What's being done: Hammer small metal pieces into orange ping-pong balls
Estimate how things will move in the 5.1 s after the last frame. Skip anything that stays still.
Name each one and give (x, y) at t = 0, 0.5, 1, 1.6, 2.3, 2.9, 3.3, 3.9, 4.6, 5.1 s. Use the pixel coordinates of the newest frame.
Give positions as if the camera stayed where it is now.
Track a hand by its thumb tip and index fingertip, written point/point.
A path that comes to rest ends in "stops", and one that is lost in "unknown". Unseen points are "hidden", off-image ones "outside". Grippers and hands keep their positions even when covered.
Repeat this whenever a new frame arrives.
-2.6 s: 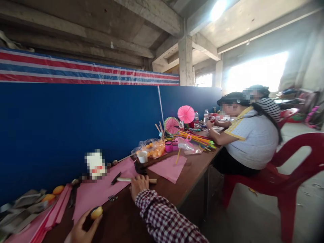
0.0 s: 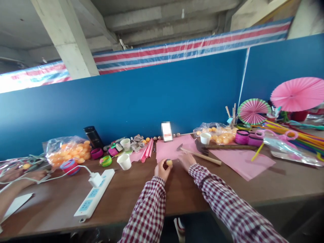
right hand: (179, 158)/(178, 160) (181, 157)/(179, 159) (187, 157)/(185, 158) (187, 158)/(184, 159) (187, 157)/(184, 159) (188, 158)/(184, 158) (191, 156)/(186, 156) (190, 158)/(185, 157) (189, 159)/(183, 158) (188, 160)/(182, 159)

